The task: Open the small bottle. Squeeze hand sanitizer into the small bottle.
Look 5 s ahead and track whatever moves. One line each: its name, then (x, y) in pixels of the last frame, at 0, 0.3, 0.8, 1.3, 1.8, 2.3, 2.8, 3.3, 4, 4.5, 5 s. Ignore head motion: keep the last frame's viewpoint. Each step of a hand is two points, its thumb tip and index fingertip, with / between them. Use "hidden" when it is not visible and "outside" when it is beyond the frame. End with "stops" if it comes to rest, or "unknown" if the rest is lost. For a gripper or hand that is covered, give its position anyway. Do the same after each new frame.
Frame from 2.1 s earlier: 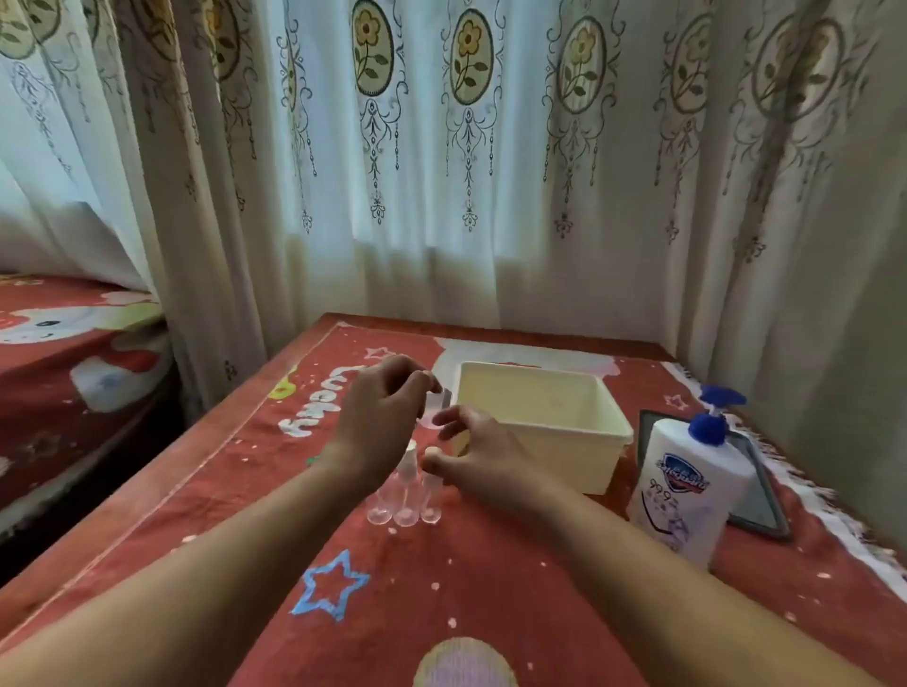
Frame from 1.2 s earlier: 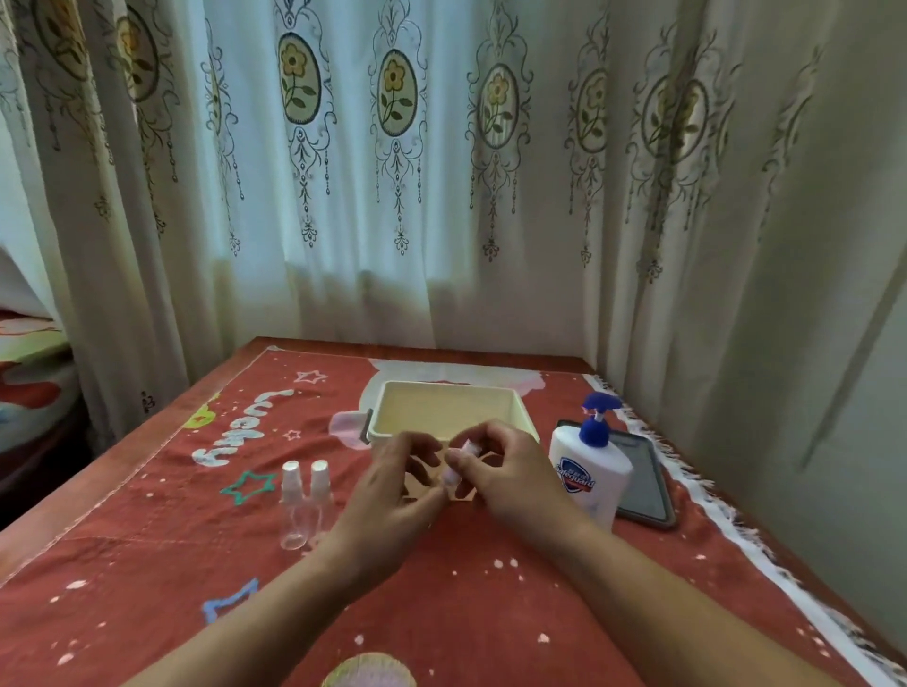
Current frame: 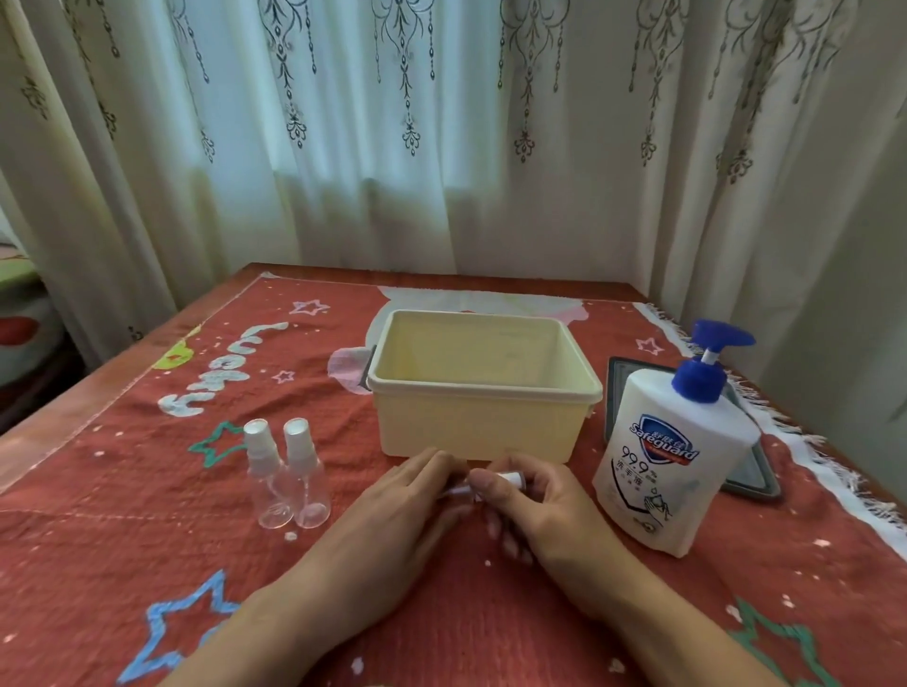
small clear plastic bottle: (448, 494) (446, 495) (448, 493) (445, 491) (446, 494) (445, 494) (442, 487) (433, 477) (422, 479) (584, 408) (672, 379)
white spray cap with tube: (497, 482) (494, 481) (494, 481) (493, 482) (492, 482) (490, 483) (492, 479) (522, 471) (486, 499) (494, 500) (504, 502)
white sanitizer bottle with blue pump: (672, 455) (672, 455) (672, 455) (672, 455) (672, 455) (672, 455) (672, 455) (672, 455) (672, 455) (672, 455) (691, 461)
left hand: (477, 505)/(476, 488) (472, 504)/(465, 498) (475, 506)/(464, 500) (471, 509)/(460, 499) (471, 507)/(458, 497) (473, 507)/(459, 498) (469, 503)/(458, 493) (460, 482)/(452, 483) (453, 491)/(455, 460) (607, 419)/(604, 405) (699, 379)/(689, 378)
right hand: (470, 479)/(477, 504) (468, 489)/(471, 493) (474, 487)/(473, 487) (471, 486)/(470, 477) (471, 474)/(467, 474) (477, 462)/(474, 481) (470, 484)/(469, 478) (497, 481)/(500, 456) (468, 500)/(464, 468) (688, 300)/(664, 293) (715, 309)/(679, 340)

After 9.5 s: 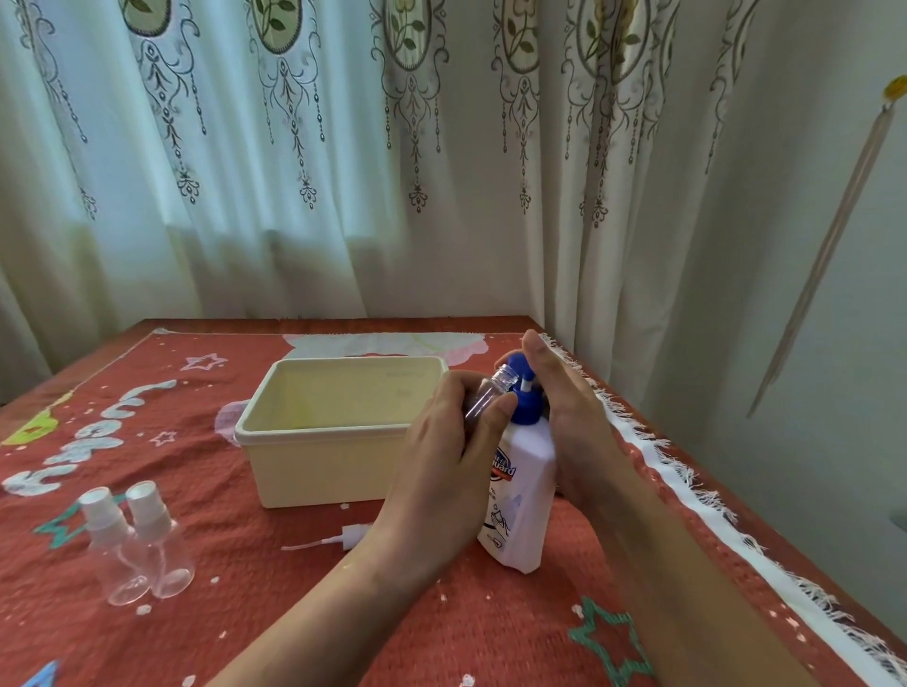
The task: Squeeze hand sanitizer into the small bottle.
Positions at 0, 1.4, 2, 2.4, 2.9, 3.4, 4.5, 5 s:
small clear plastic bottle: (483, 398) (483, 400) (484, 403) (484, 403) (482, 400) (481, 398) (479, 415) (462, 437)
white sanitizer bottle with blue pump: (517, 477) (518, 476) (517, 477) (517, 478) (516, 477) (515, 477) (515, 499) (506, 510)
left hand: (509, 393)/(512, 398) (511, 395)/(512, 399) (512, 398)/(511, 404) (511, 400)/(510, 404) (510, 396)/(509, 399) (509, 393)/(510, 400) (508, 413)/(509, 414) (495, 434)/(490, 422)
right hand: (535, 343)/(503, 365) (518, 342)/(500, 366) (517, 346)/(496, 363) (517, 350)/(497, 365) (518, 342)/(494, 366) (525, 343)/(499, 366) (502, 353)/(487, 376) (492, 372)/(483, 378)

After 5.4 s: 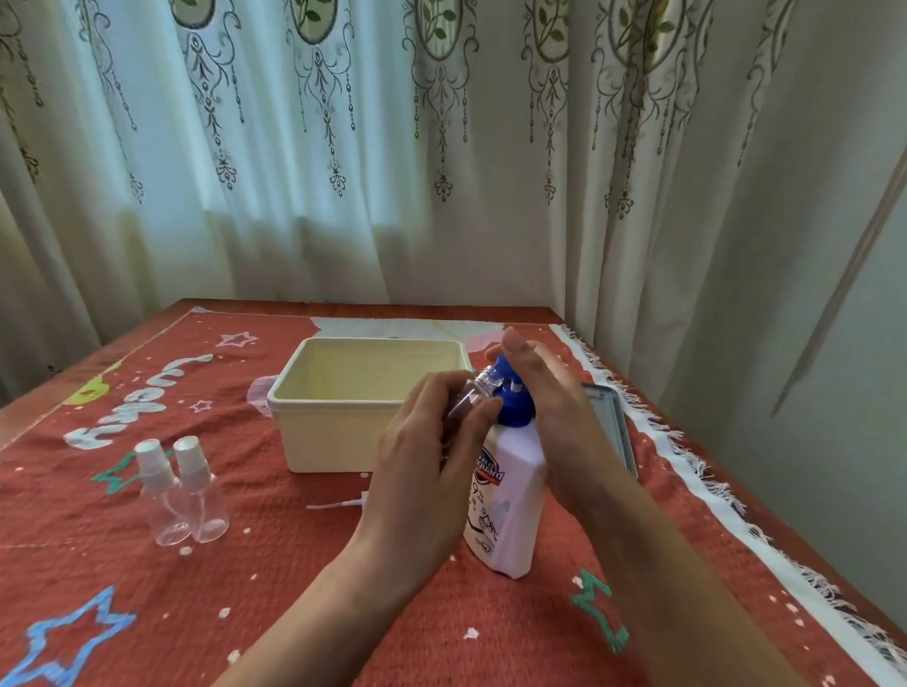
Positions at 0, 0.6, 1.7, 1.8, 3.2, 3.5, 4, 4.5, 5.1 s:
right hand: (514, 338)/(485, 355) (502, 344)/(490, 356) (515, 337)/(488, 361) (504, 339)/(488, 361) (502, 345)/(490, 356) (509, 332)/(483, 360) (510, 335)/(491, 358) (510, 333)/(493, 357) (501, 353)/(499, 355)

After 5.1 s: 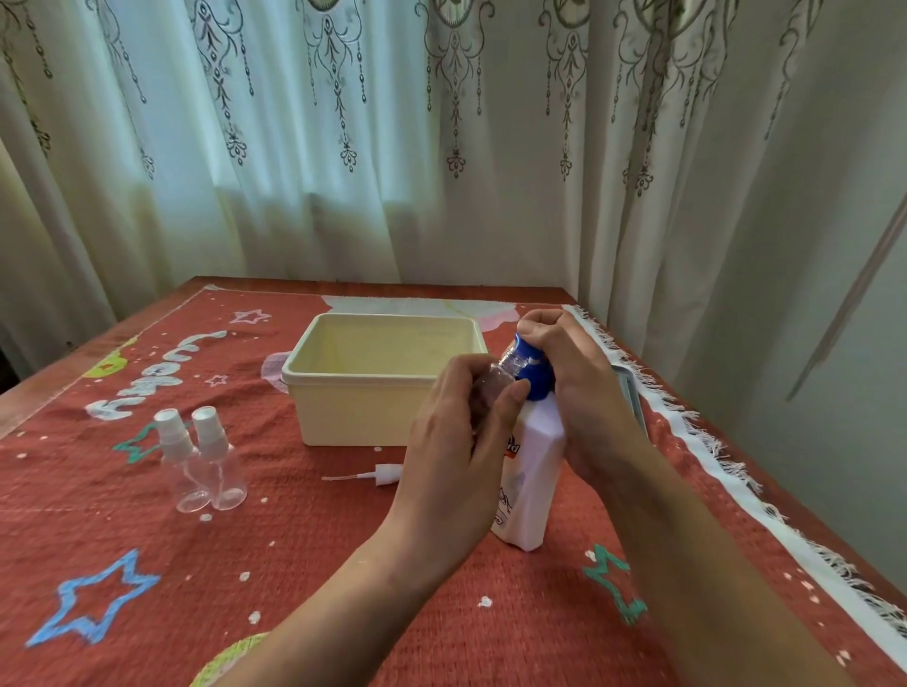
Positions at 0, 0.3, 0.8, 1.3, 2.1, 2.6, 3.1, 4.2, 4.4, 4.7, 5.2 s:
right hand: (519, 325)/(517, 327) (524, 308)/(511, 326) (528, 303)/(509, 329) (536, 302)/(505, 328) (517, 313)/(513, 325) (517, 319)/(507, 329) (531, 305)/(506, 328) (522, 311)/(509, 330) (518, 319)/(509, 332) stops

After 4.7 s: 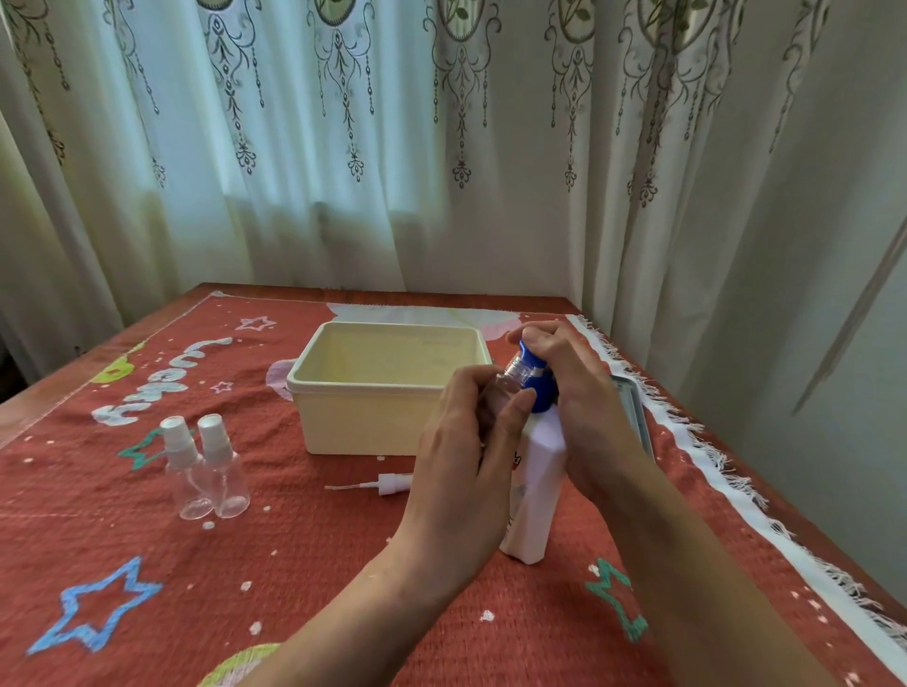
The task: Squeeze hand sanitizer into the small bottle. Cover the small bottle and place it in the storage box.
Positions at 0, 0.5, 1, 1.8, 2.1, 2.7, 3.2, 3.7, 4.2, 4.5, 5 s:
small clear plastic bottle: (499, 392) (499, 395) (500, 389) (423, 377) (375, 392) (317, 433) (328, 441) (348, 455) (363, 472) stops
white spray cap with tube: (393, 483) (393, 483) (393, 483) (393, 483) (393, 483) (393, 483) (381, 486) (405, 408) (399, 403) (373, 435) (370, 437)
white sanitizer bottle with blue pump: (534, 466) (536, 467) (535, 467) (545, 433) (548, 427) (524, 435) stops
left hand: (530, 391)/(527, 383) (534, 392)/(529, 383) (529, 388)/(525, 383) (450, 369)/(441, 352) (404, 387)/(393, 369) (350, 428)/(340, 406) (355, 444)/(345, 422) (375, 466)/(374, 440) (389, 482)/(388, 455) stops
right hand: (524, 332)/(509, 342) (525, 335)/(512, 340) (529, 325)/(515, 340) (562, 299)/(535, 317) (572, 292)/(536, 319) (449, 296)/(440, 309) (381, 487)/(387, 467) (405, 415)/(408, 423) (406, 408)/(409, 416) (376, 440)/(384, 441) (374, 444)/(387, 427)

